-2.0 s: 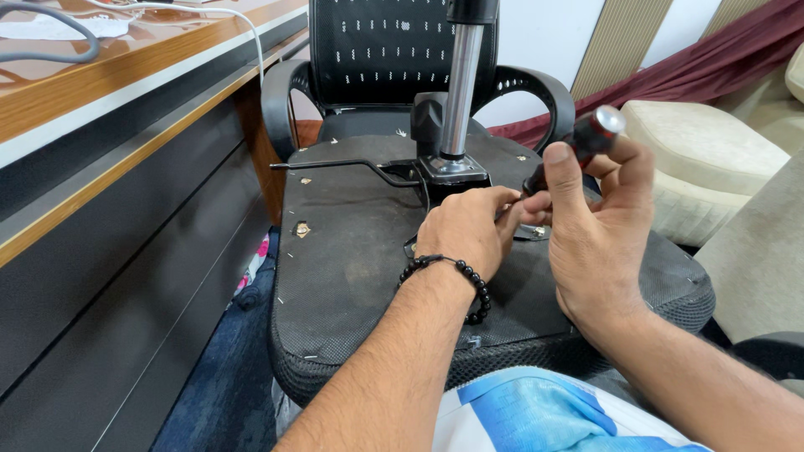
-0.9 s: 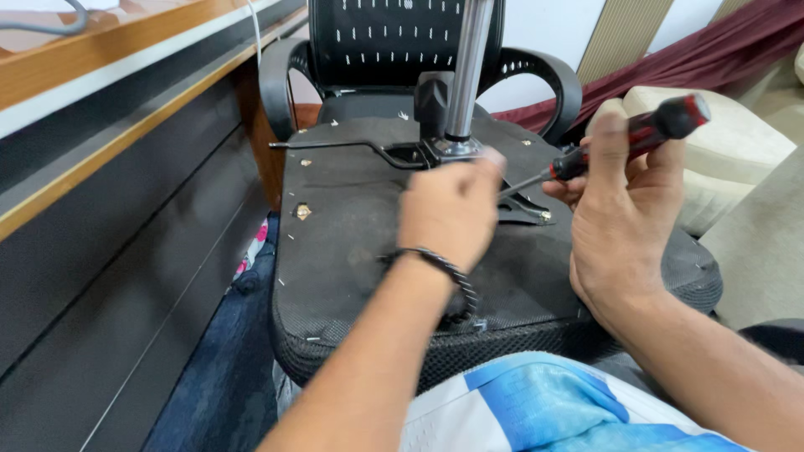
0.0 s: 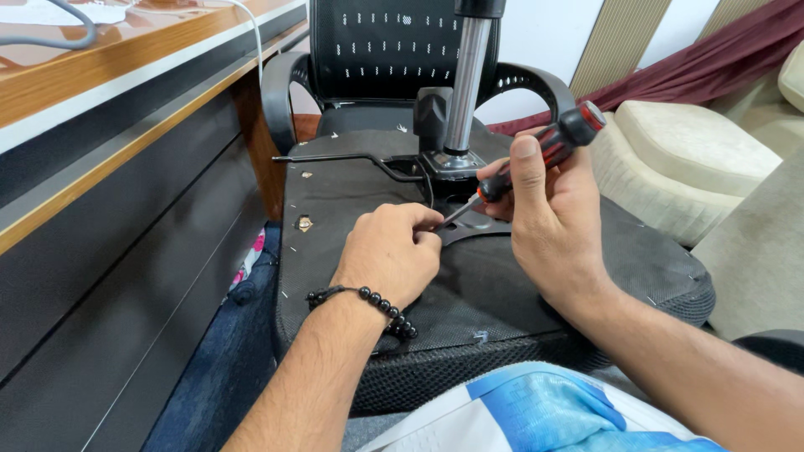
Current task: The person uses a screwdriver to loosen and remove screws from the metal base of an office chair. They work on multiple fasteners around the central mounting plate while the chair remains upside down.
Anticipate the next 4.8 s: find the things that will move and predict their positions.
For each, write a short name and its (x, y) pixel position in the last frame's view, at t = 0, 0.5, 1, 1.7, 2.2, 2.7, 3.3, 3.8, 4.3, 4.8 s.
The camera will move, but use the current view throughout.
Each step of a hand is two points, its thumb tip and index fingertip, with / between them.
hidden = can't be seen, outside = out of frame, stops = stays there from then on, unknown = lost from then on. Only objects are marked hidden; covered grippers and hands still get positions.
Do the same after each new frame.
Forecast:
red and black screwdriver: (528, 163) (478, 129) (471, 128) (573, 183) (604, 192) (614, 200) (548, 199) (512, 186) (521, 156) (555, 142)
black office chair seat with metal base: (467, 254) (467, 254) (467, 254) (462, 256) (477, 256) (473, 252) (472, 268) (456, 251) (448, 247) (458, 239)
left hand: (427, 237)/(438, 221) (429, 236)/(432, 220) (445, 233)/(434, 225) (447, 238)/(441, 227) (442, 232)/(444, 230) (433, 224)/(435, 217) (435, 234)/(435, 228) (426, 225)/(423, 225) (422, 219)/(404, 229) (436, 222)/(409, 226)
right hand: (527, 144)/(521, 150) (458, 124)/(470, 124) (438, 168)/(434, 169) (555, 198)/(572, 199) (587, 207)/(608, 213) (593, 218)/(618, 227) (538, 222)/(556, 222) (493, 202)/(503, 193) (500, 166)/(501, 172) (519, 140)/(514, 147)

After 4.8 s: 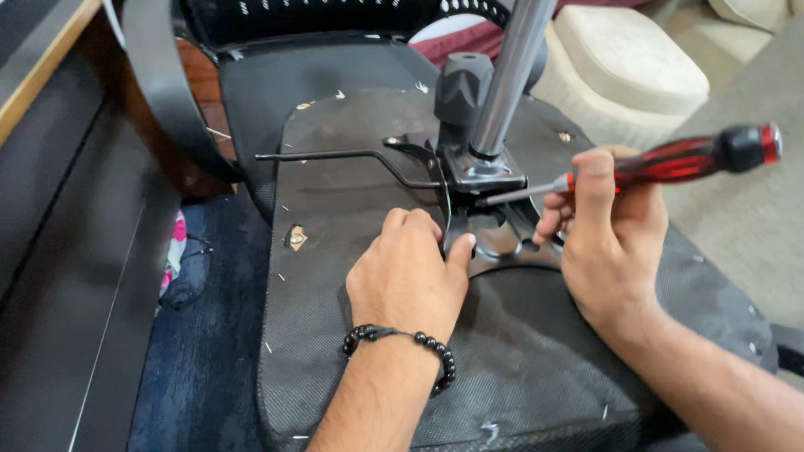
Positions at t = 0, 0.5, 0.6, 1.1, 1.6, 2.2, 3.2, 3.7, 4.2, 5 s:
red and black screwdriver: (641, 169) (639, 225) (660, 242) (600, 252) (586, 262) (560, 241) (431, 140) (433, 130) (457, 120) (414, 144)
black office chair seat with metal base: (490, 257) (500, 264) (498, 272) (473, 268) (463, 261) stops
left hand: (469, 242)/(435, 241) (479, 251)/(447, 239) (476, 259)/(445, 247) (437, 246)/(424, 241) (391, 184)/(402, 196) (408, 261)/(423, 238) (424, 250)/(414, 247) (424, 251)/(412, 247) (417, 232)/(418, 222) (427, 229)/(416, 234)
right hand: (594, 160)/(581, 161) (583, 214)/(586, 199) (599, 225)/(603, 211) (542, 245)/(549, 220) (515, 254)/(511, 244) (504, 238)/(503, 238) (401, 154)/(437, 107) (468, 41)/(430, 78) (447, 68)/(462, 130) (408, 4)/(431, 109)

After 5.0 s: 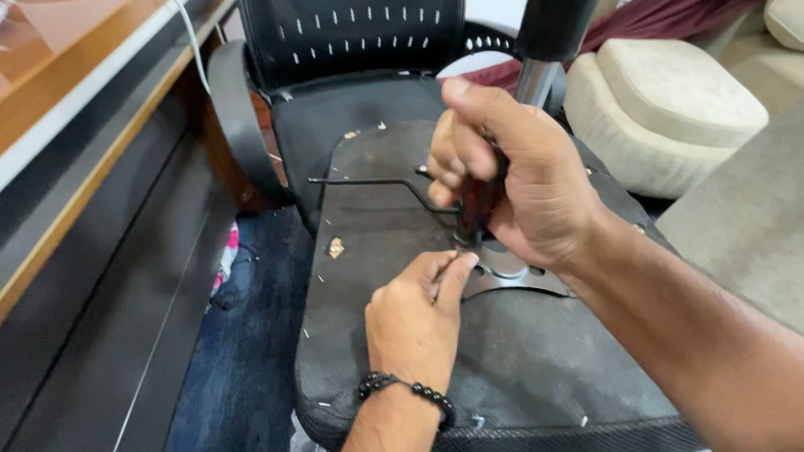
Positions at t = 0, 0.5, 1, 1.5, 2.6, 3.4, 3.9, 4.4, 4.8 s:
red and black screwdriver: (477, 201) (476, 200) (478, 188) (459, 184) (494, 191) (477, 188) (495, 189) (481, 189) (477, 185)
left hand: (468, 256)/(453, 259) (472, 284)/(448, 250) (450, 270)/(441, 265) (458, 266)/(443, 263) (456, 259)/(449, 246) (464, 256)/(456, 260) (461, 261)/(450, 259) (470, 261)/(442, 272) (461, 260)/(448, 262)
right hand: (466, 82)/(486, 166) (497, 91)/(471, 136) (521, 55)/(476, 113) (494, 94)/(456, 110) (547, 91)/(485, 189) (524, 121)/(470, 130) (532, 117)/(494, 147) (531, 125)/(474, 144) (533, 114)/(472, 138)

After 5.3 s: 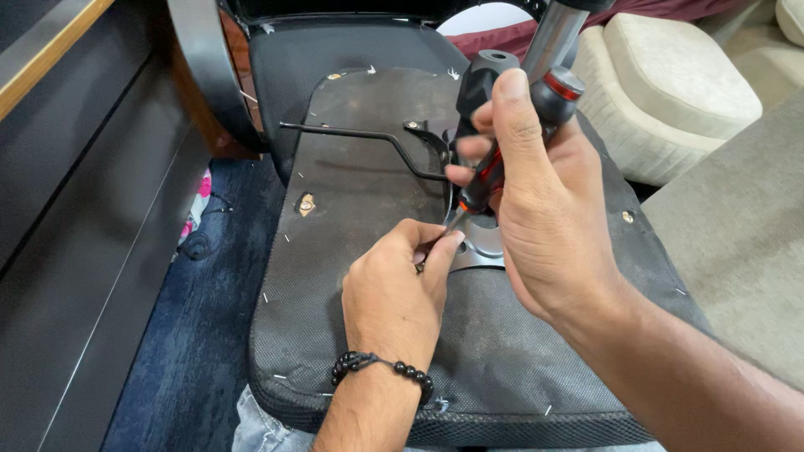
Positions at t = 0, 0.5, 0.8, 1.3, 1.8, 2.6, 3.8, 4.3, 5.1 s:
red and black screwdriver: (496, 161) (473, 158) (460, 139) (462, 149) (481, 159) (503, 150) (441, 161) (477, 164) (480, 158)
left hand: (455, 235)/(438, 238) (449, 230)/(436, 224) (442, 223)/(432, 223) (450, 226)/(432, 229) (452, 229)/(432, 240) (452, 233)/(442, 231) (441, 226)/(438, 219) (453, 231)/(441, 227) (446, 231)/(442, 229)
right hand: (517, 85)/(481, 110) (487, 96)/(492, 103) (510, 76)/(477, 73) (482, 102)/(488, 70) (489, 105)/(486, 90) (600, 80)/(486, 134) (437, 74)/(422, 67) (497, 11)/(484, 69) (486, 50)/(473, 75)

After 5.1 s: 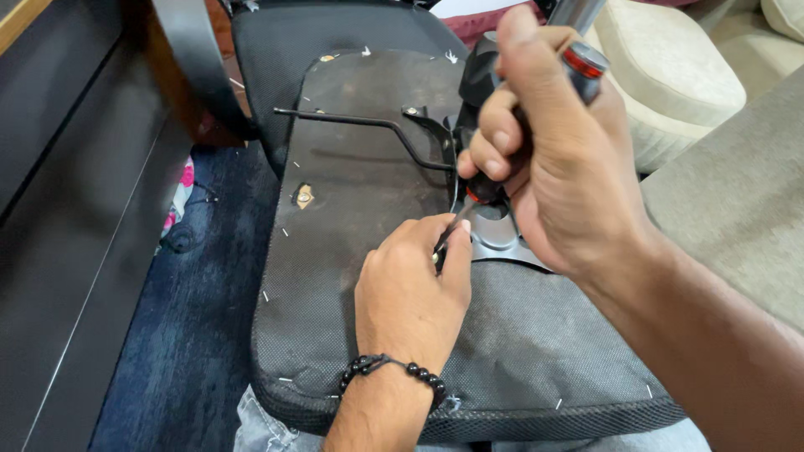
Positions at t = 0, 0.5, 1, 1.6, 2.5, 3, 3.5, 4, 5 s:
red and black screwdriver: (513, 151) (506, 147) (481, 139) (494, 150) (491, 140) (524, 154) (507, 141) (543, 151) (522, 156)
brass screw: (436, 257) (434, 256) (431, 255) (435, 253) (433, 254) (433, 254) (436, 251) (446, 243) (430, 256)
left hand: (461, 226)/(454, 224) (461, 226)/(456, 223) (458, 223)/(452, 222) (455, 227)/(450, 224) (456, 219)/(450, 210) (466, 227)/(449, 221) (460, 227)/(446, 228) (401, 250)/(371, 215) (169, 225)/(122, 194)
right hand: (530, 31)/(507, 60) (510, 66)/(504, 61) (535, 86)/(490, 66) (502, 78)/(479, 82) (511, 95)/(477, 64) (506, 81)/(512, 99) (461, 129)/(473, 118) (497, 121)/(493, 153) (499, 96)/(489, 135)

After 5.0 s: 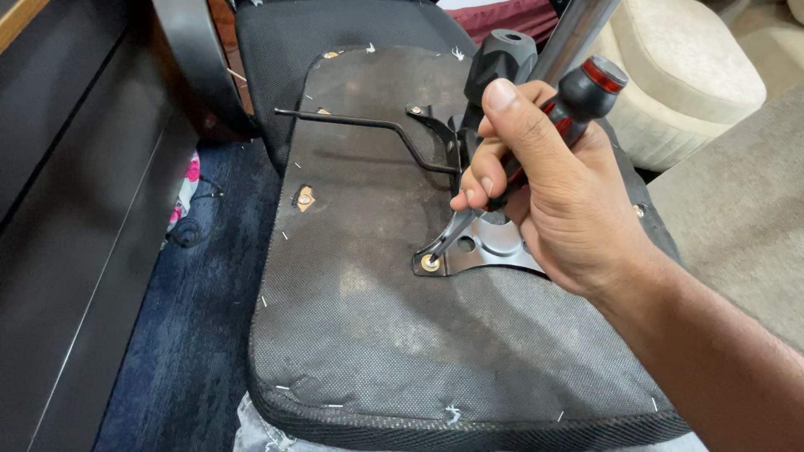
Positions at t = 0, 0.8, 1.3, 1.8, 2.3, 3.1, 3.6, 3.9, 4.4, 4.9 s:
red and black screwdriver: (528, 157) (494, 151) (531, 164) (515, 150) (518, 138) (502, 128) (520, 143) (502, 125) (523, 164) (509, 135)
left hand: (160, 229)/(113, 197) (444, 270)/(374, 182) (466, 243)/(444, 212) (466, 226)/(455, 231) (468, 222)/(452, 226) (470, 212)/(440, 224) (474, 216)/(466, 191) (469, 200)/(459, 198) (481, 224)/(458, 222) (469, 210)/(459, 207)
right hand: (503, 93)/(493, 134) (578, 52)/(483, 102) (653, 40)/(584, 150) (563, 15)/(538, 50) (602, 26)/(561, 55) outside/(518, 33) outside/(554, 51) outside/(513, 35) (587, 0)/(601, 126) (621, 10)/(544, 99)

